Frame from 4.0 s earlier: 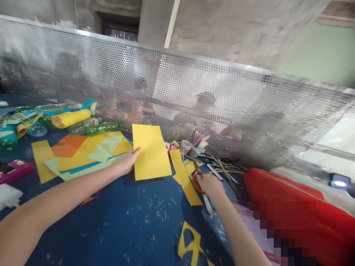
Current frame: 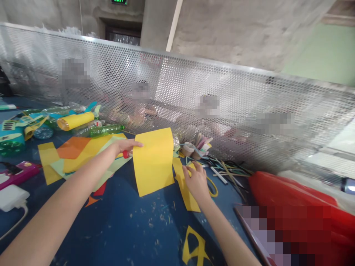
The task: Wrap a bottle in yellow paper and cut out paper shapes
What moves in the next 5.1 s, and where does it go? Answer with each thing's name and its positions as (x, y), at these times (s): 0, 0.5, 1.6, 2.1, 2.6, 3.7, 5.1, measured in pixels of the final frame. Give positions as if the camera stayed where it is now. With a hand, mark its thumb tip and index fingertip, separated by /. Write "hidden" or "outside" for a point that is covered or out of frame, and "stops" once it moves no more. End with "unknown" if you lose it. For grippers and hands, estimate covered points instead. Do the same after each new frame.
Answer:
yellow paper sheet: (154, 160) (160, 168) (197, 148) (204, 145) (180, 157) (175, 157) (179, 157)
clear bottle with red cap: (175, 143) (136, 158) (206, 136) (207, 144) (184, 160) (181, 160) (181, 156)
left hand: (144, 148)/(145, 149) (152, 157)/(158, 156) (184, 155)/(186, 142) (191, 178)/(188, 144) (176, 169)/(173, 156) (170, 177)/(172, 161) (169, 171)/(169, 157)
right hand: (185, 166)/(183, 167) (180, 163)/(183, 154) (206, 149)/(197, 146) (202, 154)/(206, 140) (179, 163)/(188, 151) (176, 156)/(185, 150) (186, 151)/(186, 147)

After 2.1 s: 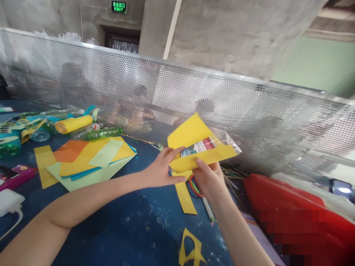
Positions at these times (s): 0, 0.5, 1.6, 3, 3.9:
yellow paper sheet: (199, 148) (176, 160) (172, 160) (176, 160) (175, 161)
clear bottle with red cap: (202, 147) (181, 163) (178, 163) (178, 158) (176, 160)
left hand: (187, 180)/(184, 147) (173, 172)/(170, 159) (167, 180)/(169, 164) (166, 174)/(166, 160) (159, 172)/(170, 160)
right hand: (197, 157)/(201, 144) (176, 166)/(184, 154) (173, 159)/(181, 153) (182, 154)/(182, 150) (179, 157)/(185, 151)

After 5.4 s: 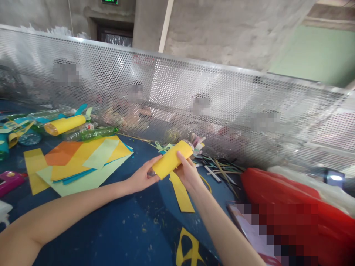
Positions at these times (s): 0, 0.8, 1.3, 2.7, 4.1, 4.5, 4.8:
yellow paper sheet: (172, 160) (171, 162) (170, 161) (167, 159) (168, 162) (166, 165) (161, 171)
clear bottle with red cap: (171, 160) (170, 162) (170, 161) (167, 160) (169, 161) (166, 165) (161, 171)
left hand: (161, 177)/(161, 156) (165, 187)/(158, 158) (164, 182)/(157, 157) (161, 178)/(161, 156) (162, 179)/(162, 161) (155, 177)/(163, 163) (150, 181)/(163, 166)
right hand: (178, 152)/(177, 151) (176, 153)/(176, 152) (176, 154)/(176, 152) (174, 154)/(172, 152) (170, 158)/(176, 155) (173, 169)/(177, 149) (169, 181)/(165, 163)

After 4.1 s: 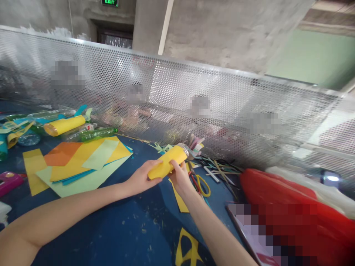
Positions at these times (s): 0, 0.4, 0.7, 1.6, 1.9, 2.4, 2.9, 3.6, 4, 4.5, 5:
yellow paper sheet: (167, 163) (165, 165) (160, 172) (151, 162) (149, 160) (148, 161) (149, 162) (146, 163) (149, 167) (149, 168) (149, 170)
clear bottle with red cap: (168, 162) (165, 165) (160, 172) (149, 159) (147, 158) (147, 158) (145, 159) (145, 159) (149, 162) stops
left hand: (161, 179)/(162, 162) (154, 178)/(162, 164) (150, 182)/(163, 167) (157, 162)/(152, 151) (153, 158)/(152, 152) (154, 163)/(147, 152) (150, 162)/(144, 152) (152, 165)/(146, 154) (154, 170)/(149, 154) (154, 169)/(149, 156) (152, 162)/(150, 155)
right hand: (170, 159)/(175, 155) (172, 169)/(176, 150) (168, 181)/(164, 164) (148, 171)/(151, 163) (150, 170)/(154, 164) (150, 171)/(154, 164) (158, 170)/(159, 172) (160, 166)/(153, 171) (157, 166)/(156, 161) (156, 170)/(157, 157) (157, 172)/(160, 157)

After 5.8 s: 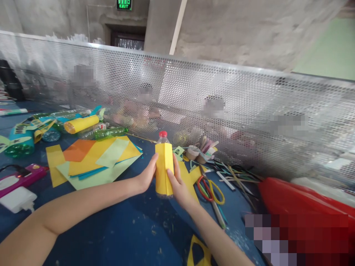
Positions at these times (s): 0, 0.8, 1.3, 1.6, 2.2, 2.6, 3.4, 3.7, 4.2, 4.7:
yellow paper sheet: (164, 169) (165, 169) (165, 171) (163, 171) (161, 169) (160, 166) (158, 164) (157, 164) (157, 163) (160, 163)
clear bottle with red cap: (164, 166) (165, 167) (164, 168) (163, 168) (162, 164) (159, 162) (157, 160) (157, 160) (156, 160) (160, 160)
left hand: (159, 153)/(170, 156) (169, 168)/(167, 158) (170, 171)/(169, 158) (171, 172)/(167, 158) (170, 172)/(163, 156) (167, 166)/(160, 154) (164, 166)/(157, 155) (164, 166)/(157, 155) (165, 166)/(157, 155) (166, 162)/(161, 152)
right hand: (169, 168)/(176, 154) (174, 165)/(162, 160) (177, 165)/(164, 157) (172, 167)/(167, 156) (171, 168)/(170, 155) (168, 170)/(170, 156) (154, 184)/(169, 157) (154, 185)/(169, 157) (154, 185)/(169, 157) (158, 179)/(172, 155)

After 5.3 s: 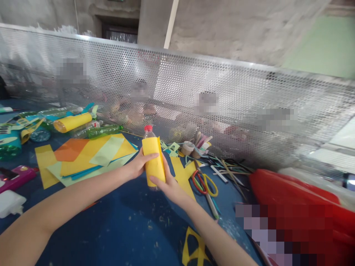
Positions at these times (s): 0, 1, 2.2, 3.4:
yellow paper sheet: (154, 161) (152, 163) (153, 161) (167, 185)
clear bottle with red cap: (153, 158) (152, 162) (152, 158) (167, 185)
left hand: (159, 154)/(154, 143) (158, 158)/(154, 152) (160, 158)/(151, 148) (155, 191)/(167, 173)
right hand: (152, 176)/(165, 153) (151, 176)/(160, 156) (154, 176)/(161, 158) (178, 197)/(168, 173)

